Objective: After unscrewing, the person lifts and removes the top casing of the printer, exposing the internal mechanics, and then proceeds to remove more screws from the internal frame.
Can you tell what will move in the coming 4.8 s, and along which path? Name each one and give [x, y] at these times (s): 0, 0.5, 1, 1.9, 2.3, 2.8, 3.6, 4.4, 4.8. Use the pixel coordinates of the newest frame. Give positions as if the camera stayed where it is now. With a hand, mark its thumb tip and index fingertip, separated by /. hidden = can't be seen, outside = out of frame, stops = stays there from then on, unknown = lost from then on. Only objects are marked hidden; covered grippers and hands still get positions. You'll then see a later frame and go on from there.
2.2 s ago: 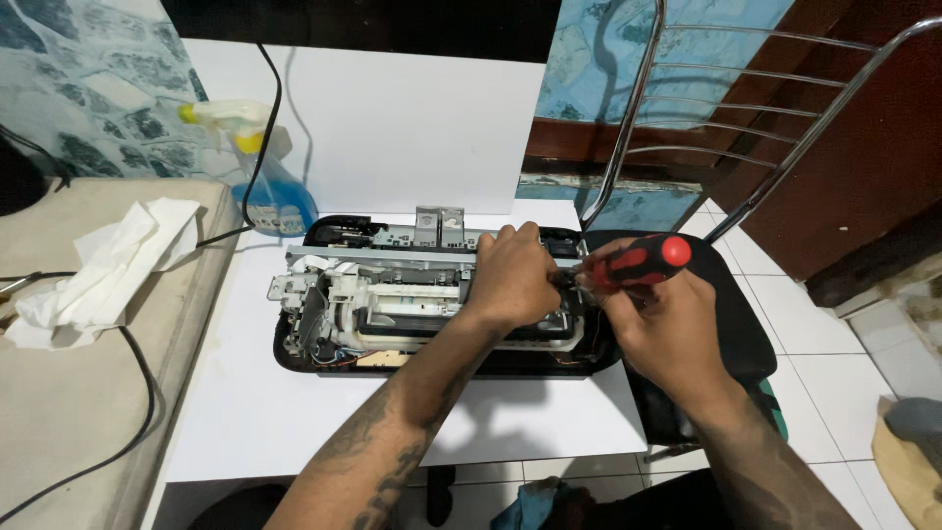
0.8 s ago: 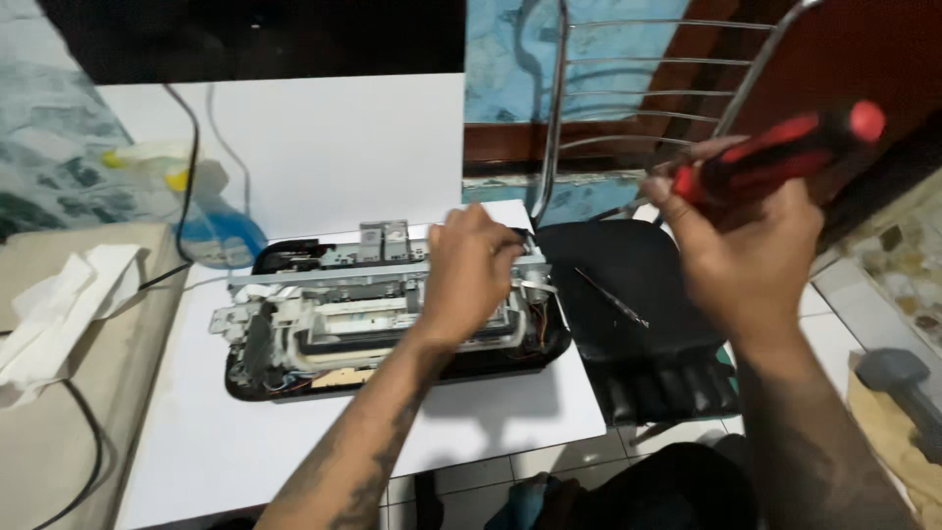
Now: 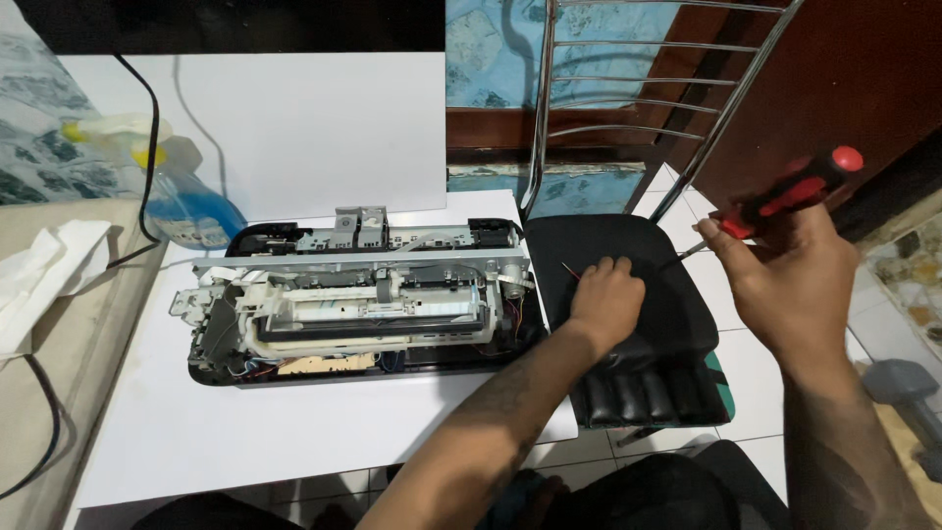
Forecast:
large red and black screwdriver: [748, 218] [758, 219] [714, 244] [416, 169] [441, 143] [624, 152] [645, 201] [499, 246] [504, 243]
left hand: [625, 297]/[629, 296] [638, 313]/[634, 301] [590, 426]/[561, 431] [160, 222]/[170, 226] [164, 242]/[172, 239] [397, 353]/[381, 320] [419, 337]/[400, 315] [433, 291]/[425, 292] [433, 291]/[429, 290]
right hand: [708, 227]/[751, 213] [713, 225]/[752, 211] [655, 252]/[730, 203] [394, 188]/[452, 70] [401, 152]/[432, 156] [586, 151]/[614, 155] [612, 188]/[644, 223] [490, 268]/[541, 197] [495, 265]/[561, 193]

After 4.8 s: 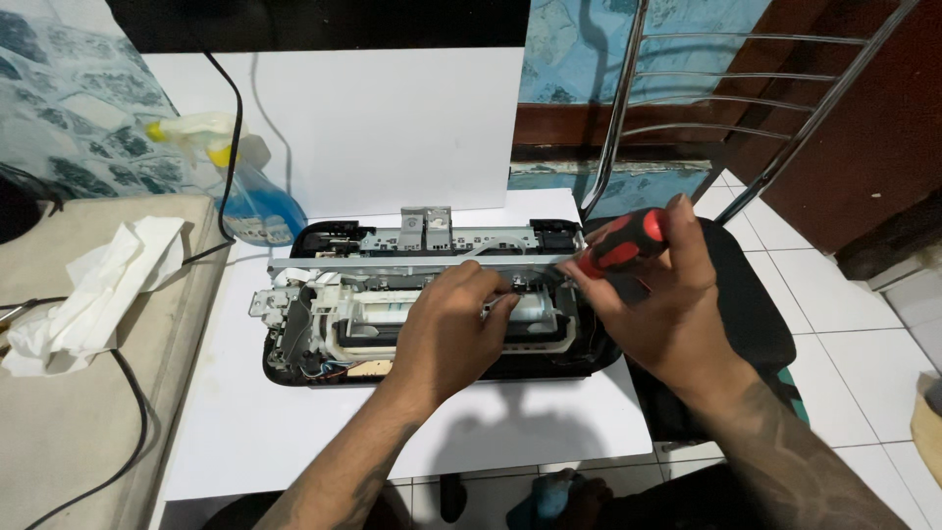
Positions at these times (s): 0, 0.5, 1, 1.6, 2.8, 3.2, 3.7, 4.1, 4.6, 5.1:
large red and black screwdriver: [598, 258] [645, 247] [852, 219] [925, 222] outside outside [894, 222] [674, 278] [737, 313] [761, 422]
small clear tester screwdriver with red shaft: [663, 303] [663, 303] [663, 303] [663, 303] [643, 304] [741, 271] [612, 451] [556, 445] [528, 414] [516, 407]
left hand: [508, 300]/[504, 299] [540, 307]/[545, 258] [608, 323]/[600, 331] [684, 341]/[695, 344] [674, 308]/[675, 306] [701, 300]/[736, 278] [596, 470]/[616, 446] [553, 454]/[563, 436] [526, 431]/[534, 406] [509, 420]/[519, 398]
right hand: [577, 276]/[679, 211] [600, 251]/[814, 179] [768, 205]/[843, 201] [851, 199]/[923, 205] [911, 220]/outside outside [829, 240]/[924, 156] [632, 297]/[642, 283] [686, 319]/[707, 317] [725, 418]/[737, 408]

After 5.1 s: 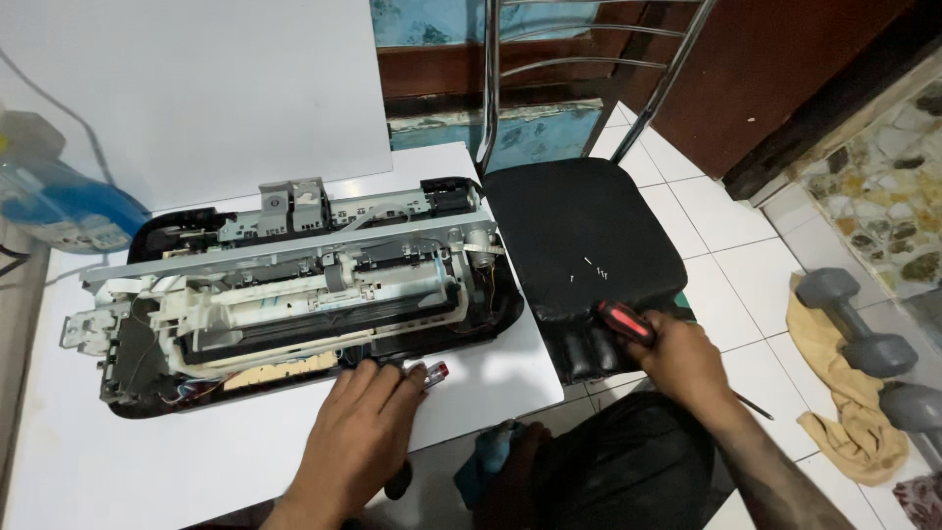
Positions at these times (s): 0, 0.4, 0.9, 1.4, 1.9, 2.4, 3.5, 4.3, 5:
large red and black screwdriver: [659, 344] [702, 301] [656, 184] [483, 188] [465, 215] [467, 216] [460, 225] stops
small clear tester screwdriver with red shaft: [421, 380] [418, 375] [407, 380] [385, 389] stops
left hand: [414, 394]/[422, 369] [415, 397]/[420, 368] [408, 408]/[407, 393] [329, 283]/[338, 244] [342, 269]/[347, 233] [339, 267]/[344, 233] [340, 268]/[345, 241] stops
right hand: [629, 347]/[639, 336] [661, 309]/[671, 295] [642, 201]/[707, 116] [473, 217]/[513, 137] [457, 244]/[476, 175] [454, 243]/[474, 181] [449, 253]/[474, 184] stops

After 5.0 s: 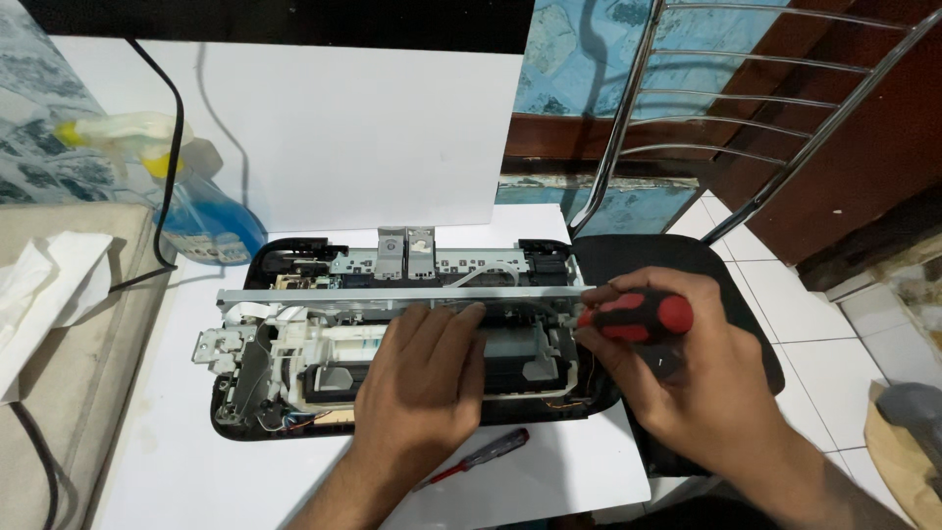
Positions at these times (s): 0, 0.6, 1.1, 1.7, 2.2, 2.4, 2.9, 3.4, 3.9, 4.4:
large red and black screwdriver: [606, 317] [611, 323] [611, 325] [601, 316] [609, 306] [606, 310] [603, 318] [606, 318] [662, 317] [628, 325]
left hand: [478, 340]/[481, 314] [479, 340]/[482, 316] [479, 342]/[483, 317] [479, 341]/[481, 315] [507, 360]/[486, 356] [507, 361]/[487, 354] [503, 359]/[485, 355] [503, 359]/[486, 354] [496, 358]/[488, 342] [486, 351]/[489, 336]
right hand: [592, 341]/[629, 281] [595, 347]/[631, 288] [596, 351]/[633, 292] [583, 347]/[619, 285] [589, 333]/[620, 272] [588, 341]/[624, 273] [587, 347]/[622, 283] [589, 346]/[626, 279] [630, 341]/[693, 279] [602, 348]/[646, 288]

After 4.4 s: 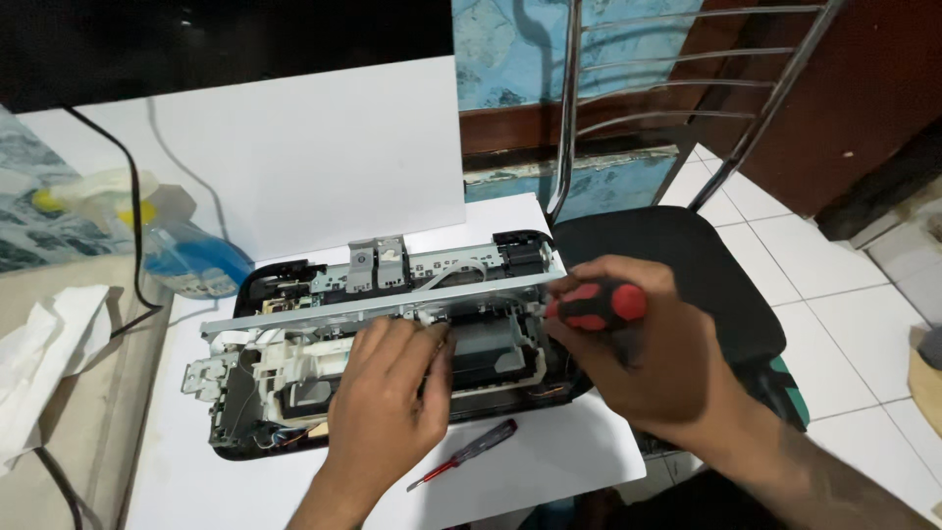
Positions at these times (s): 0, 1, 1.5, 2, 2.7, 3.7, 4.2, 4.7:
large red and black screwdriver: [577, 306] [561, 290] [564, 276] [563, 282] [551, 290] [689, 258] [764, 256] [635, 366]
small clear tester screwdriver with red shaft: [464, 453] [464, 453] hidden hidden hidden [486, 434] [475, 467] [479, 477]
left hand: [443, 349]/[446, 334] [537, 454]/[520, 446] [528, 459]/[516, 446] [524, 455]/[517, 440] [529, 454]/[519, 436] [486, 449]/[475, 458] [486, 483]/[481, 473] [505, 501]/[506, 502]
right hand: [556, 332]/[590, 267] [545, 322]/[552, 264] [541, 316]/[553, 255] [542, 319]/[552, 258] [535, 324]/[542, 261] [645, 288]/[722, 206] [779, 250]/[852, 235] [614, 373]/[656, 355]

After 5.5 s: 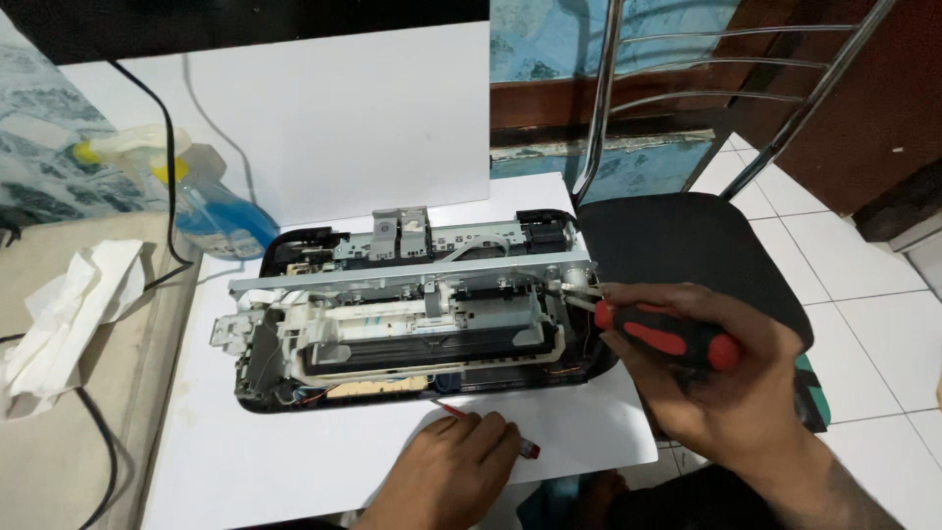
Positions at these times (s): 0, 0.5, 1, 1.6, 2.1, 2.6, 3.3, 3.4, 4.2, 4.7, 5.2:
large red and black screwdriver: [630, 324] [765, 270] [737, 339] [699, 429] [750, 289] [737, 252] [663, 214] [649, 216] [527, 224] [405, 250] [358, 255]
small clear tester screwdriver with red shaft: [489, 430] [485, 424] [449, 437] [613, 323] [681, 276] [679, 288] [679, 288] [679, 288] hidden hidden hidden
left hand: [519, 446]/[519, 449] [508, 443]/[514, 436] [379, 409]/[379, 420] [469, 403]/[441, 342] [432, 426]/[411, 424] [425, 408]/[444, 378] [415, 349]/[431, 347] [434, 386]/[429, 342] [511, 414]/[434, 374] [454, 334]/[488, 348] [460, 320]/[513, 384]
right hand: [611, 343]/[649, 304] [740, 325]/[761, 259] unknown

